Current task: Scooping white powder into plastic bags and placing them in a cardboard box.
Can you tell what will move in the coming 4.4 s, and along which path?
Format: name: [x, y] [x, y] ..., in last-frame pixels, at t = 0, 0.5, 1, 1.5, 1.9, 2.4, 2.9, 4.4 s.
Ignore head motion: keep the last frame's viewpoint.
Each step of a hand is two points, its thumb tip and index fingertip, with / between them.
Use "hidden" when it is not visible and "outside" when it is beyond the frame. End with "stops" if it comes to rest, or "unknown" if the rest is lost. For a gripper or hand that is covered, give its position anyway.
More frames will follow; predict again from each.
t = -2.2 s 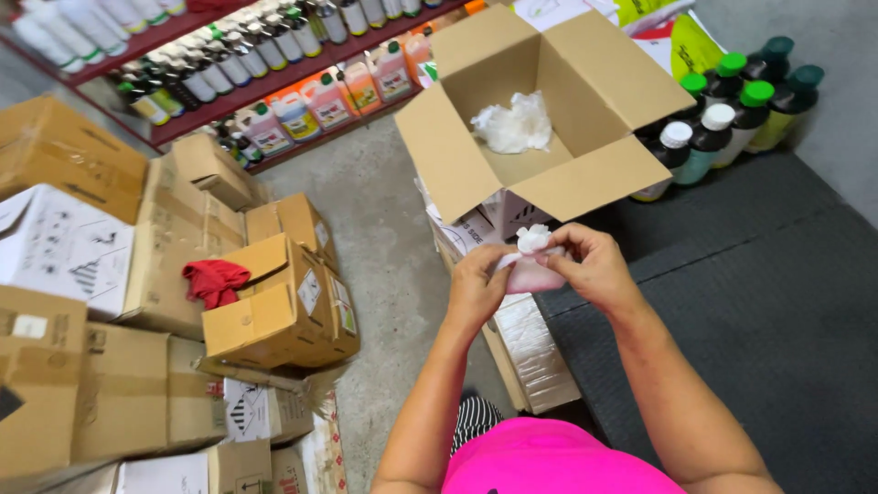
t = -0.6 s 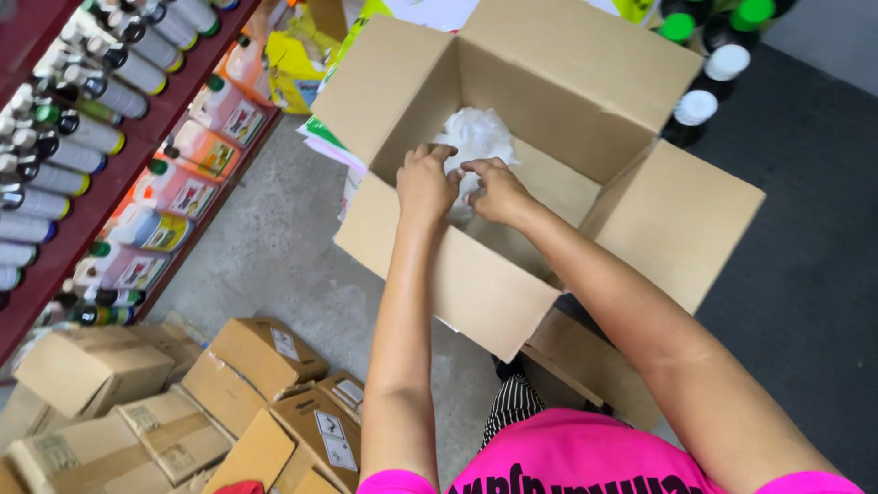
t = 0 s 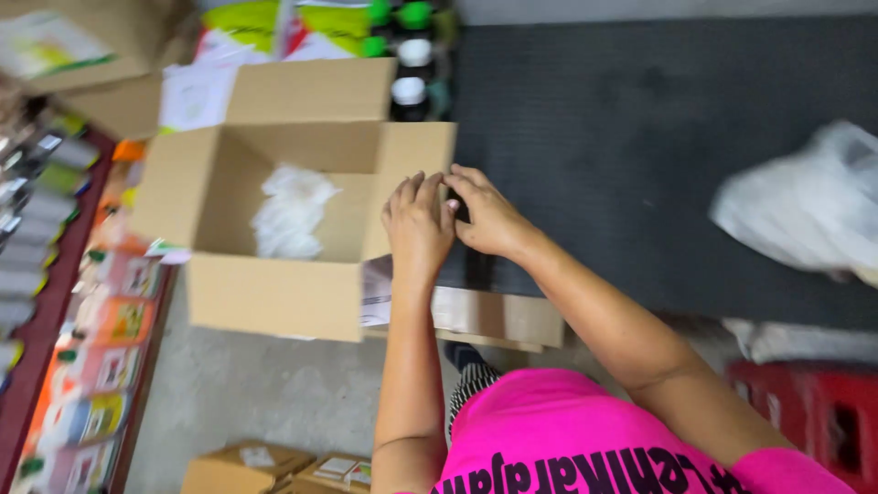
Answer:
thin translucent plastic bag: hidden hidden hidden hidden hidden [877, 219] [859, 208] [772, 222]
left hand: [451, 206]/[438, 175] [785, 271]/[805, 233] [838, 259]/[866, 232] [740, 201]/[752, 196] [747, 190]/[750, 181] [853, 242]/[873, 234] [848, 242]/[832, 196] [753, 218]/[754, 212]
right hand: [454, 212]/[447, 174] [760, 282]/[794, 237] [804, 276]/[851, 239] [735, 262]/[763, 238] [759, 272]/[779, 243] outside/[843, 218] [849, 232]/[851, 217] [814, 241]/[824, 198]

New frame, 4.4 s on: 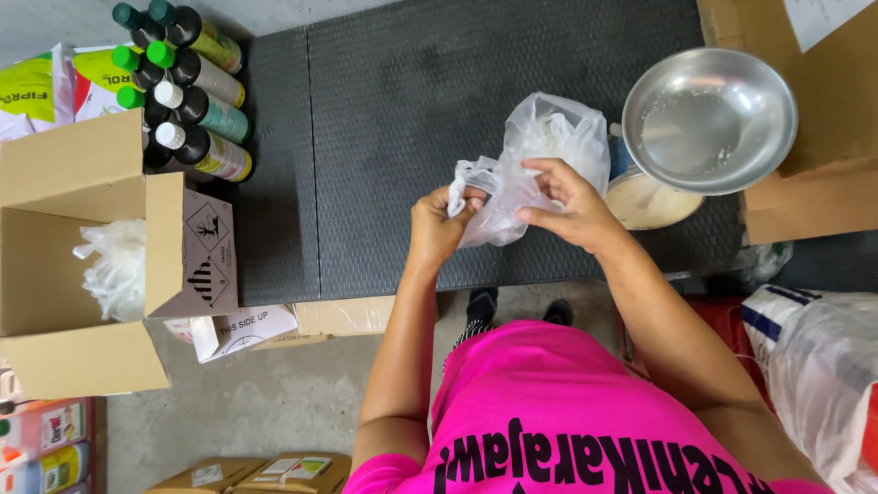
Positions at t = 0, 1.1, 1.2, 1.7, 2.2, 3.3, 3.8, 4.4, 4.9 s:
thin translucent plastic bag: [491, 203] [486, 203] [491, 202] [629, 138] [726, 150] [703, 143] [716, 152] [711, 160] [711, 160]
red plastic scoop: [873, 436] [873, 436] [873, 436] [873, 436] [873, 436] [873, 436] [873, 436] [873, 436] outside
left hand: [480, 201]/[480, 195] [451, 198]/[450, 191] [459, 204]/[454, 194] [549, 125]/[563, 121] [621, 145]/[644, 131] [629, 156]/[663, 112] [640, 157]/[664, 117] [863, 284]/outside outside
right hand: [523, 214]/[523, 172] [531, 192]/[521, 172] [548, 184]/[528, 162] [728, 143]/[730, 122] outside [756, 199]/[799, 121] [626, 210]/[644, 189] [792, 307]/[826, 287] outside

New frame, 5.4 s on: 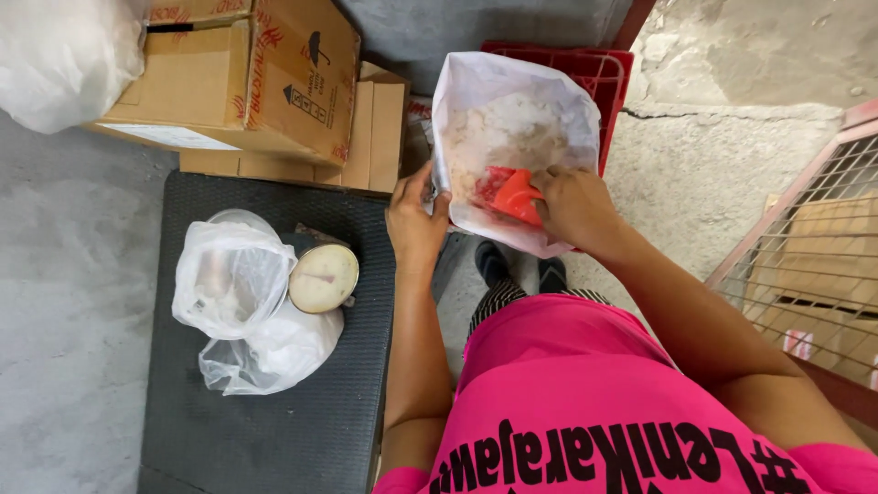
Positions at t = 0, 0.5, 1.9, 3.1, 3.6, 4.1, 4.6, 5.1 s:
red plastic scoop: [513, 193] [498, 183] [410, 195] [231, 275] [246, 279] [361, 210] [524, 140] [523, 202]
left hand: [446, 195]/[430, 165] [452, 190]/[441, 161] [331, 233]/[314, 217] [222, 350]/[189, 332] [196, 348]/[144, 341] [306, 282]/[265, 264] [437, 239]/[421, 213] [473, 235]/[449, 207]
right hand: [537, 205]/[536, 184] [512, 193]/[519, 176] [443, 211]/[444, 193] [222, 286]/[228, 283] [248, 298]/[242, 280] [383, 224]/[392, 209] [554, 160]/[565, 144] [546, 202]/[542, 191]

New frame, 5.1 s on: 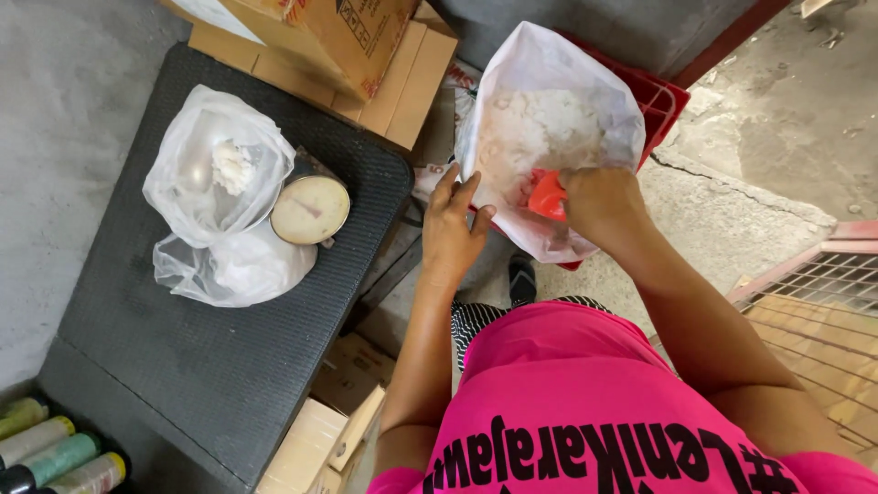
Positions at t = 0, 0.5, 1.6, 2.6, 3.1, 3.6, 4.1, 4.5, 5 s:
thin translucent plastic bag: [219, 165] [219, 165] [219, 165] [219, 165] [203, 194] [226, 173] stops
red plastic scoop: [546, 193] [527, 172] [529, 149] [269, 180] [170, 217] [214, 183] [389, 127] [540, 104] [556, 158]
left hand: [491, 211]/[476, 175] [490, 207]/[477, 176] [484, 201]/[476, 172] [229, 258]/[186, 244] [217, 256]/[182, 242] [184, 255]/[140, 236] [327, 199]/[299, 169] [439, 173]/[422, 141] [491, 200]/[474, 165]
right hand: [572, 199]/[571, 187] [542, 186]/[546, 165] [553, 165]/[560, 151] [297, 185]/[301, 160] [184, 207]/[186, 201] [246, 186]/[248, 167] [424, 134]/[436, 130] [571, 124]/[588, 117] [577, 160]/[579, 154]

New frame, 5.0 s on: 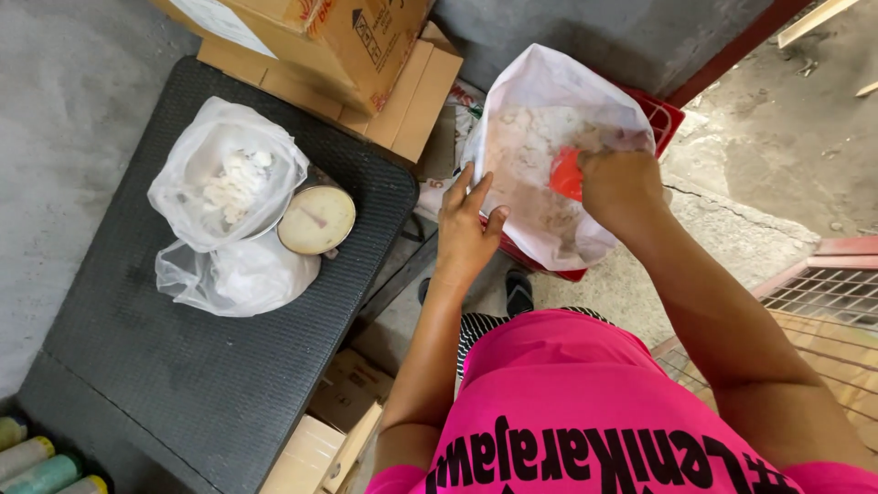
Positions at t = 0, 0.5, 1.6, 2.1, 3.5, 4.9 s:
thin translucent plastic bag: [228, 174] [228, 174] [228, 174] [228, 174] [207, 204] [228, 173]
red plastic scoop: [568, 173] [542, 161] [544, 166] [497, 142] [198, 178] [553, 149]
left hand: [504, 211]/[489, 176] [503, 209]/[488, 172] [488, 195]/[477, 155] [426, 166]/[395, 129] [288, 254]/[279, 239] [490, 222]/[478, 183]
right hand: [589, 175]/[590, 170] [564, 172]/[563, 161] [568, 181]/[575, 167] [538, 162]/[550, 145] [217, 177]/[218, 174] [572, 171]/[585, 153]

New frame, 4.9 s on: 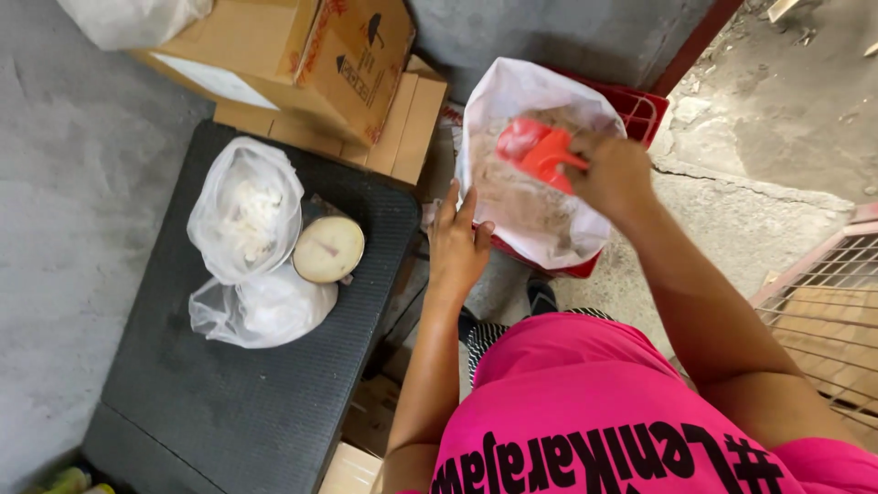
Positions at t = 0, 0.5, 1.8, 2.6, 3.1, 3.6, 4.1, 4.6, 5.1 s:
red plastic scoop: [540, 151] [511, 142] [549, 206] [519, 224] [528, 209] [541, 199] [521, 197] [543, 167] [413, 187]
left hand: [489, 226]/[473, 191] [481, 227]/[474, 194] [478, 226]/[474, 198] [477, 230]/[467, 198] [478, 235]/[470, 202] [481, 241]/[470, 207] [480, 244]/[471, 207] [459, 215]/[440, 180] [359, 237]/[326, 210]
right hand: [562, 170]/[572, 151] [523, 176]/[520, 172] [559, 193]/[562, 194] [539, 208]/[535, 213] [561, 202]/[556, 206] [558, 206]/[562, 192] [540, 206]/[541, 192] [578, 184]/[587, 173] [451, 192]/[459, 184]

